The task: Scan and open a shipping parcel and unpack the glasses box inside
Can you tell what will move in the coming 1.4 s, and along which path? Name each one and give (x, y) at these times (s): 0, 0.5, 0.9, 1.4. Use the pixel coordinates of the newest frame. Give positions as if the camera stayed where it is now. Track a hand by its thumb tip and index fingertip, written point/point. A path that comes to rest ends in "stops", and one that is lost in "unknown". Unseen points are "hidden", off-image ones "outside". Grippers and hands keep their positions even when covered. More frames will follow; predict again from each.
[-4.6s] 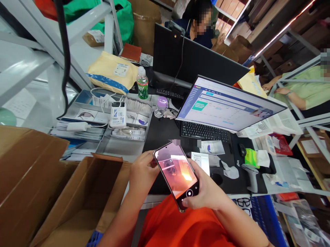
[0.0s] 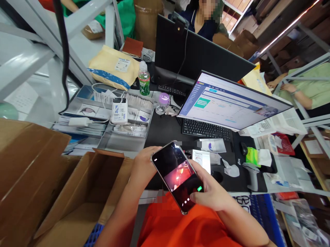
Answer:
smartphone in clear case: (177, 177) (181, 175) (224, 164) (245, 181)
red mirrored sunglasses: hidden (157, 158) (170, 160) (194, 193)
left hand: (161, 155)/(165, 152) (161, 157)/(165, 155) (156, 161)/(160, 151) (174, 189)/(183, 176)
right hand: (193, 199)/(179, 164) (192, 197)/(183, 162) (226, 174)/(222, 150) (249, 189)/(244, 170)

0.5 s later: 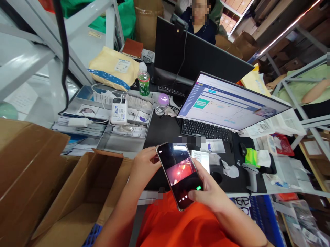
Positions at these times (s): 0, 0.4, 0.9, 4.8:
smartphone in clear case: (179, 176) (222, 164) (243, 181) (299, 183)
red mirrored sunglasses: (156, 158) (169, 161) (192, 194) (280, 180)
left hand: (160, 157)/(163, 156) (155, 161)/(159, 151) (172, 189)/(181, 176) (284, 194)/(286, 189)
right hand: (190, 197)/(181, 163) (224, 174)/(221, 150) (247, 189)/(242, 170) (306, 186)/(291, 174)

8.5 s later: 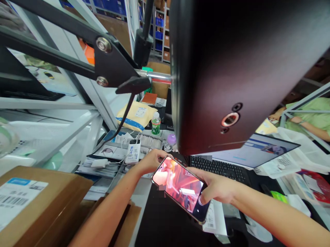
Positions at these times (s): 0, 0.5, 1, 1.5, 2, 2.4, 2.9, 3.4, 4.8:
smartphone in clear case: (180, 188) (183, 191) (184, 192) (185, 191) (186, 192) (186, 193) (186, 193) (185, 193) (183, 195)
left hand: (174, 166)/(174, 164) (172, 165)/(173, 161) (174, 167)/(173, 163) (172, 167)/(173, 164) (172, 166)/(173, 164) (173, 166)/(173, 165) (169, 167)/(170, 164) stops
right hand: (204, 207)/(179, 178) (206, 212)/(180, 175) (208, 211)/(183, 179) (210, 211)/(183, 180) (210, 214)/(184, 180) (211, 214)/(184, 180) (211, 213)/(183, 179) (209, 213)/(182, 179) (207, 214)/(180, 178)

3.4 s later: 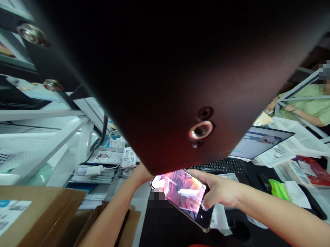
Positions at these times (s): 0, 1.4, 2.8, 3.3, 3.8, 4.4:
smartphone in clear case: (182, 196) (181, 197) (201, 191) (297, 234) (256, 229) (273, 224)
red mirrored sunglasses: hidden hidden (171, 172) (222, 192) (285, 218) (291, 222)
right hand: (208, 214)/(179, 181) (206, 215)/(176, 179) (237, 235)/(210, 189) outside/(329, 242) (292, 240)/(281, 233) (306, 227)/(299, 205)

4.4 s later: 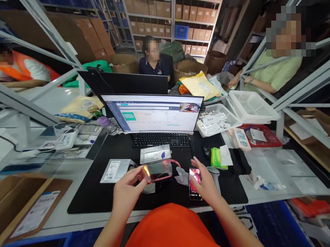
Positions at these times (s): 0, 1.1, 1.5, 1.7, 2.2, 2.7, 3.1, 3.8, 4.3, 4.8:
red mirrored sunglasses: (159, 171) (176, 166) (198, 157) (201, 160) (198, 164) (191, 182) (194, 187) (196, 200) (199, 190) (194, 188)
frosted plastic sleeve: (151, 168) (151, 168) (151, 168) (154, 167) (167, 162) (171, 178) (176, 175) (178, 174) stops
left hand: (146, 175)/(145, 167) (169, 168)/(173, 162) (174, 174)/(171, 160) (172, 166)/(168, 168) (161, 163)/(161, 165) (164, 186)/(168, 186) (174, 194)/(176, 183) (178, 180)/(177, 184) (180, 180)/(180, 186) (183, 180)/(181, 189)
right hand: (191, 176)/(192, 160) (186, 169)/(182, 157) (206, 161)/(202, 163) (210, 165)/(207, 167) (209, 169)/(204, 171) (201, 185)/(199, 185) (206, 191)/(204, 191) (212, 208)/(207, 207) (209, 201)/(203, 199) (202, 197)/(197, 197)

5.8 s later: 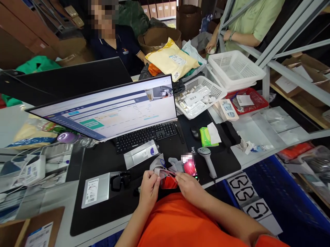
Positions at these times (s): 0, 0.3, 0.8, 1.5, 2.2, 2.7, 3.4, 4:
red mirrored sunglasses: (168, 176) (164, 172) (163, 175) (163, 176) (165, 171) (164, 169) (164, 175) (163, 179)
frosted plastic sleeve: (158, 166) (155, 167) (156, 171) (159, 170) (161, 167) (160, 167) (162, 173) (157, 172)
left hand: (158, 177)/(159, 184) (154, 178)/(155, 186) (152, 183)/(153, 190) (163, 169)/(165, 173) (166, 186)/(162, 187) (166, 179)/(167, 188) (154, 164)/(157, 162) (159, 177)/(165, 175)
right hand: (179, 182)/(172, 180) (173, 172)/(170, 178) (172, 176)/(166, 178) (174, 180)/(163, 174) (173, 175)/(169, 175) (172, 174)/(166, 172) (171, 178)/(165, 181) (166, 182)/(158, 181)

